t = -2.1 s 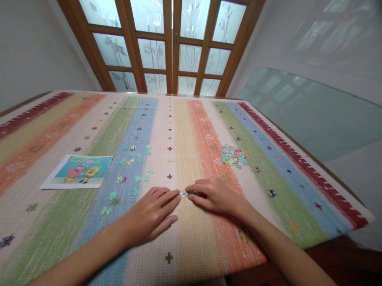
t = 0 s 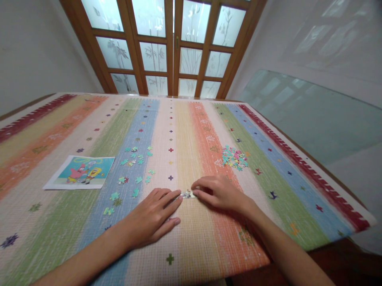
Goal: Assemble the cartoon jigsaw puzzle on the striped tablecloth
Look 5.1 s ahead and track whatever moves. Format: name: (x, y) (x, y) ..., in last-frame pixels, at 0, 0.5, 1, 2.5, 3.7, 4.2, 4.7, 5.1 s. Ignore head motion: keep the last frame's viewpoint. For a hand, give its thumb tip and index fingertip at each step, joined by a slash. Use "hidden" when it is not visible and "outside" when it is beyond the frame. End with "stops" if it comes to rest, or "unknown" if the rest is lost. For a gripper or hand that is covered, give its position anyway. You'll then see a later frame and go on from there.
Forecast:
left hand: (177, 219)/(187, 201) (177, 219)/(186, 202) (177, 219)/(186, 202) (176, 220)/(185, 202) (177, 220)/(187, 201) (173, 214)/(185, 194) (157, 201)/(161, 196) (159, 201)/(162, 198)
right hand: (196, 193)/(192, 194) (200, 195)/(195, 194) (202, 196)/(198, 195) (200, 199)/(199, 198) (200, 196)/(197, 201) (200, 199)/(194, 196) (205, 199)/(204, 196) (203, 200)/(203, 197)

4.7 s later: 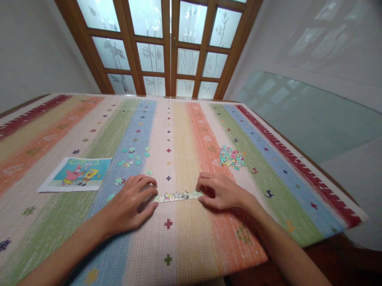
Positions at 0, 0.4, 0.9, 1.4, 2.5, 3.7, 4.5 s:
left hand: (155, 201)/(159, 196) (157, 201)/(159, 199) (158, 201)/(161, 198) (160, 203)/(170, 201) (167, 208)/(178, 203) (140, 180)/(148, 172) (108, 169)/(120, 168)
right hand: (203, 199)/(202, 196) (201, 200)/(201, 197) (199, 200)/(200, 198) (194, 196)/(198, 197) (188, 195)/(193, 197) (201, 172)/(205, 184) (207, 165)/(218, 182)

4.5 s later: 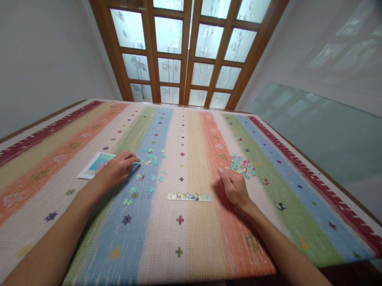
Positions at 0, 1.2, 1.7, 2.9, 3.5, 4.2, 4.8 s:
teal puzzle piece: (150, 189) (150, 189) (150, 189) (153, 186) (153, 186) (174, 201) (184, 211)
left hand: (132, 165)/(140, 165) (133, 156)/(139, 157) (143, 158)/(148, 159) (152, 189)/(153, 187) (153, 189)/(152, 186) (174, 197)/(175, 197) (186, 212)/(185, 213)
right hand: (219, 169)/(229, 186) (224, 175)/(231, 193) (225, 178)/(232, 196) (221, 178)/(229, 197) (220, 179)/(228, 197) (199, 197)/(198, 201) (188, 214)/(186, 214)

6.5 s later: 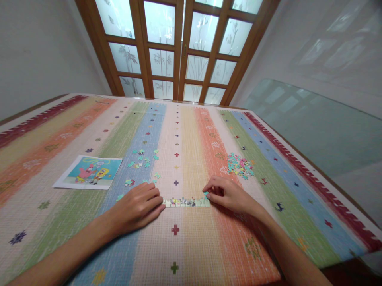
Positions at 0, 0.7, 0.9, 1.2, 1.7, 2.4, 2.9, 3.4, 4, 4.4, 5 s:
teal puzzle piece: (134, 152) (131, 152) (130, 153) (129, 153) (157, 178) (165, 196) stops
left hand: (163, 205)/(161, 208) (137, 157)/(137, 153) (133, 154)/(135, 153) (135, 155)/(131, 155) (153, 177)/(153, 179) (162, 194)/(163, 197) (162, 196)/(163, 199) (163, 196)/(163, 200) (162, 196)/(162, 201) (163, 199)/(162, 201) (159, 193)/(160, 197)

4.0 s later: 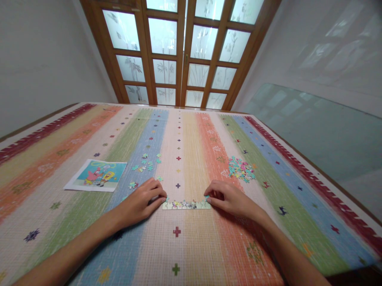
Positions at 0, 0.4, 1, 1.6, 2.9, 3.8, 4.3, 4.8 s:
left hand: (164, 198)/(165, 203) (165, 201)/(165, 203) (162, 195)/(162, 199) (132, 173)/(135, 173) (145, 186)/(145, 188) (139, 150)/(142, 150) (133, 157)/(135, 157) (129, 172)/(132, 170)
right hand: (209, 200)/(206, 199) (208, 200)/(205, 201) (207, 200)/(205, 202) (208, 197)/(206, 200) (212, 187)/(211, 192) (220, 181)/(218, 184) (218, 183)/(216, 186) (216, 185)/(214, 190)

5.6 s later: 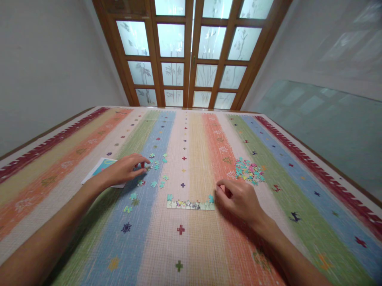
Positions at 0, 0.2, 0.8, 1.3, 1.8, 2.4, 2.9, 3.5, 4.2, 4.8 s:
left hand: (145, 170)/(149, 167) (142, 162)/(147, 161) (137, 158)/(144, 159) (136, 162)/(142, 162) (136, 162)/(142, 162) (138, 163)/(143, 162) (139, 163)/(143, 163) stops
right hand: (220, 187)/(218, 192) (221, 187)/(218, 192) (220, 187)/(218, 192) (220, 186)/(219, 191) (225, 183)/(222, 187) (229, 180)/(227, 183) (232, 180)/(229, 193) (232, 182)/(227, 193) (232, 182)/(228, 194) (231, 181)/(230, 196)

